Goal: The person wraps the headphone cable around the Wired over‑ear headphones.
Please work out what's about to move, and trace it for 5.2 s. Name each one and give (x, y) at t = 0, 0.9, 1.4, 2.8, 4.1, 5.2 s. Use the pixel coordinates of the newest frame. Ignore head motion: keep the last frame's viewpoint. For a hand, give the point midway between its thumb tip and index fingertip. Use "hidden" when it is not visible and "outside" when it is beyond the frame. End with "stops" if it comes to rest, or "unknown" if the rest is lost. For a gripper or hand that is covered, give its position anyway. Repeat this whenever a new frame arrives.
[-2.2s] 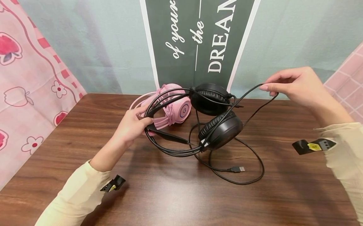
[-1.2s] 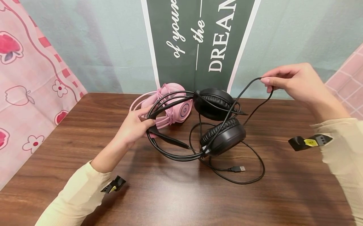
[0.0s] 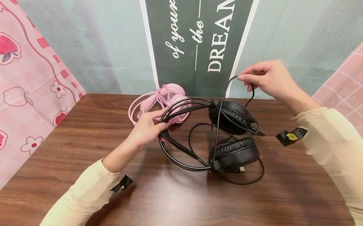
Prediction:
black wired over-ear headphones: (214, 134) (216, 141) (213, 135) (190, 102) (173, 91) (168, 86)
left hand: (172, 116) (176, 117) (172, 116) (146, 105) (134, 104) (133, 101)
right hand: (243, 78) (235, 88) (240, 94) (259, 100) (256, 118) (267, 94)

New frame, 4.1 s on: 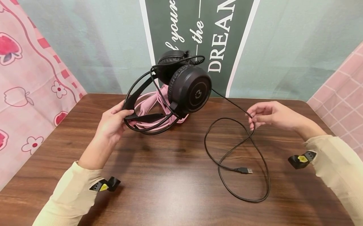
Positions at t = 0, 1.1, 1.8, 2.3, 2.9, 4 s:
black wired over-ear headphones: (173, 91) (168, 86) (164, 85) (161, 82) (161, 79) (180, 88)
left hand: (134, 104) (133, 102) (131, 102) (130, 103) (131, 101) (142, 100)
right hand: (256, 119) (267, 94) (263, 104) (260, 112) (249, 123) (229, 127)

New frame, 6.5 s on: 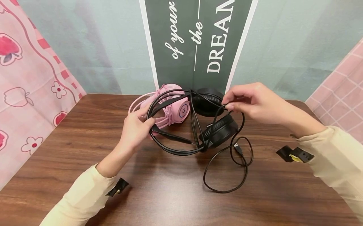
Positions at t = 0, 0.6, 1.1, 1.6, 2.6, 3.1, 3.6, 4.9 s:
black wired over-ear headphones: (196, 121) (195, 123) (193, 122) (192, 124) (191, 124) (191, 124) (191, 127) (215, 145)
left hand: (155, 111) (153, 112) (151, 113) (151, 115) (150, 114) (150, 114) (151, 117) (180, 124)
right hand: (230, 108) (231, 106) (234, 106) (240, 101) (253, 98) (256, 95) (259, 88) (235, 82)

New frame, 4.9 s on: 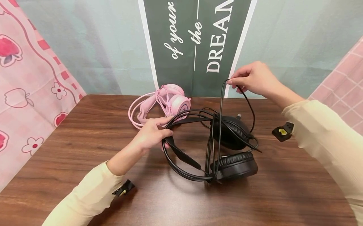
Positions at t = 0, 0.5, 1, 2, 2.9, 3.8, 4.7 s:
black wired over-ear headphones: (213, 146) (218, 150) (217, 149) (202, 120) (183, 93) (170, 93) (164, 94)
left hand: (178, 125) (183, 127) (180, 125) (159, 114) (141, 103) (132, 104) (127, 104)
right hand: (233, 83) (227, 90) (234, 101) (253, 102) (258, 104) (262, 114) (265, 116)

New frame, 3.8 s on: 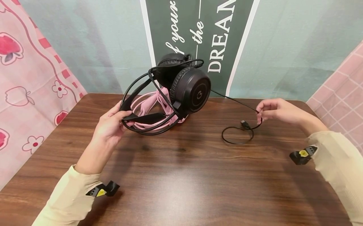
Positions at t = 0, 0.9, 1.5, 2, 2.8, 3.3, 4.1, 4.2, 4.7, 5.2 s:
black wired over-ear headphones: (171, 93) (165, 94) (163, 88) (163, 85) (158, 84) (171, 89) (188, 105) (191, 108) (200, 126) (205, 133)
left hand: (133, 103) (127, 103) (124, 100) (127, 104) (126, 103) (134, 102) (148, 108) (150, 109) (159, 119) (164, 124)
right hand: (264, 115) (266, 117) (281, 88) (271, 104) (247, 128) (233, 122) (236, 97) (236, 96) (245, 87) (247, 90)

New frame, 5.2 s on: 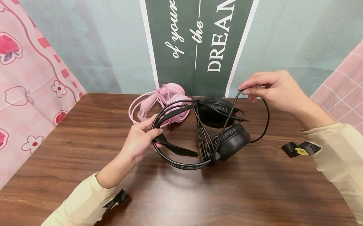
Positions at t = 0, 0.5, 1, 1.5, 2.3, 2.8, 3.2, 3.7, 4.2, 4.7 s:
black wired over-ear headphones: (205, 132) (208, 141) (206, 144) (205, 148) (212, 153) (216, 157) (221, 160) (222, 162) (218, 153) (212, 144)
left hand: (164, 123) (167, 128) (166, 128) (166, 131) (175, 134) (180, 136) (185, 137) (184, 136) (177, 134) (169, 130)
right hand: (247, 90) (245, 99) (248, 102) (256, 96) (242, 88) (230, 89) (225, 93) (231, 101) (241, 105) (255, 105)

